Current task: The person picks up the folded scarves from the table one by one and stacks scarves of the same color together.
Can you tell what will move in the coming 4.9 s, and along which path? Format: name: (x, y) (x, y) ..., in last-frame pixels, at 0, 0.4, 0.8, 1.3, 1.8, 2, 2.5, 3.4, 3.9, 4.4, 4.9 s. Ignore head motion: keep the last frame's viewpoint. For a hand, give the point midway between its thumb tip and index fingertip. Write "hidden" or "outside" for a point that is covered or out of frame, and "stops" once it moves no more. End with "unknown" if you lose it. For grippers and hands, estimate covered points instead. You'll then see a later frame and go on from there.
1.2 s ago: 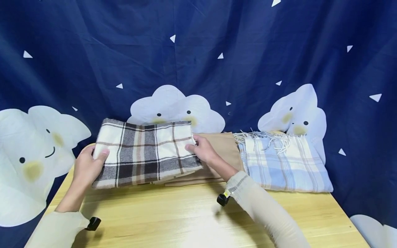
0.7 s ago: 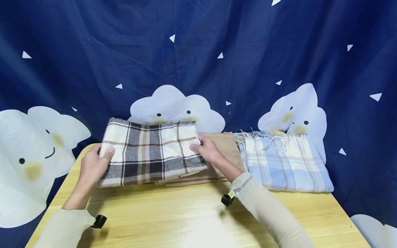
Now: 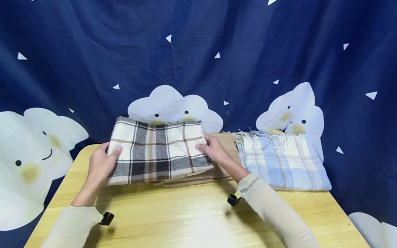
brown and white plaid scarf: (159, 151) (165, 151) (169, 151) (174, 151) (181, 151) (183, 151) (189, 150) (199, 151) stops
left hand: (113, 144) (119, 143) (123, 143) (129, 143) (137, 143) (140, 143) (147, 143) (159, 144) (160, 146) (159, 147) (158, 150)
right hand: (195, 143) (200, 143) (203, 142) (208, 143) (215, 143) (217, 143) (224, 142) (234, 142) (237, 142) stops

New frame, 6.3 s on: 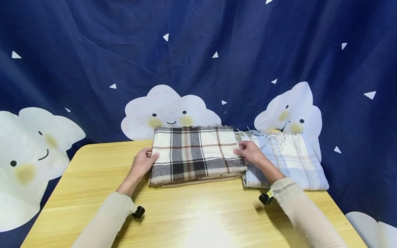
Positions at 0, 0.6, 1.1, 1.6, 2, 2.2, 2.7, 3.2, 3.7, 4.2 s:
left hand: (153, 152) (150, 149) (149, 145) (163, 144) (176, 151) (179, 153) (185, 156) (182, 156) (177, 155) (173, 155)
right hand: (235, 147) (237, 145) (235, 139) (222, 138) (208, 145) (203, 148) (197, 154) (203, 151) (207, 151) (210, 151)

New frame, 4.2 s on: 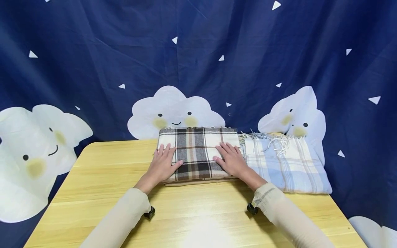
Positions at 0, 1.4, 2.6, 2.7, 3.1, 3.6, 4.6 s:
left hand: (177, 154) (169, 154) (186, 146) (187, 146) (185, 145) (177, 145) (176, 154)
right hand: (214, 152) (225, 152) (202, 146) (201, 145) (205, 144) (214, 143) (220, 154)

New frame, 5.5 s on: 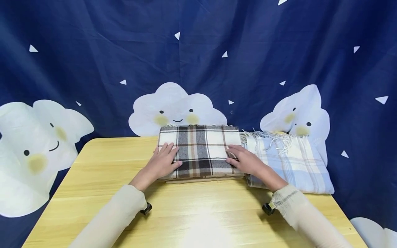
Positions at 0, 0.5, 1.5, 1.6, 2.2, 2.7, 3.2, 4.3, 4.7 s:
left hand: (179, 154) (184, 153) (199, 151) unknown
right hand: (226, 155) (232, 151) (243, 149) (245, 150) (255, 151) (261, 151) (267, 152) (287, 155) (293, 157)

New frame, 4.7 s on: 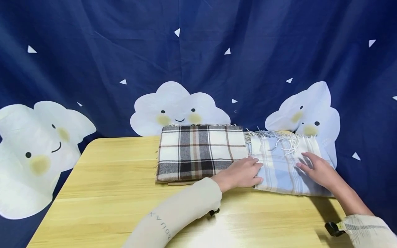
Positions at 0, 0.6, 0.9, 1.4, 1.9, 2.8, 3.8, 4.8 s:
right hand: (300, 158) (310, 160) (314, 159) (317, 161) (322, 164) (324, 163) unknown

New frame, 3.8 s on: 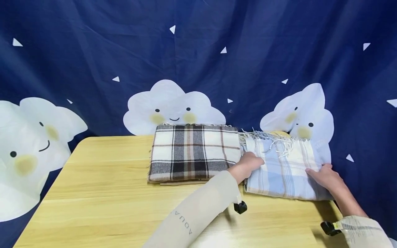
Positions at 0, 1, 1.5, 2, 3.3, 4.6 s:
light blue plaid fringed scarf: (285, 169) (286, 168) (287, 168) (287, 169) (288, 163) (289, 155)
left hand: (259, 162) (253, 159) (258, 158) (252, 155) (257, 150) (257, 142)

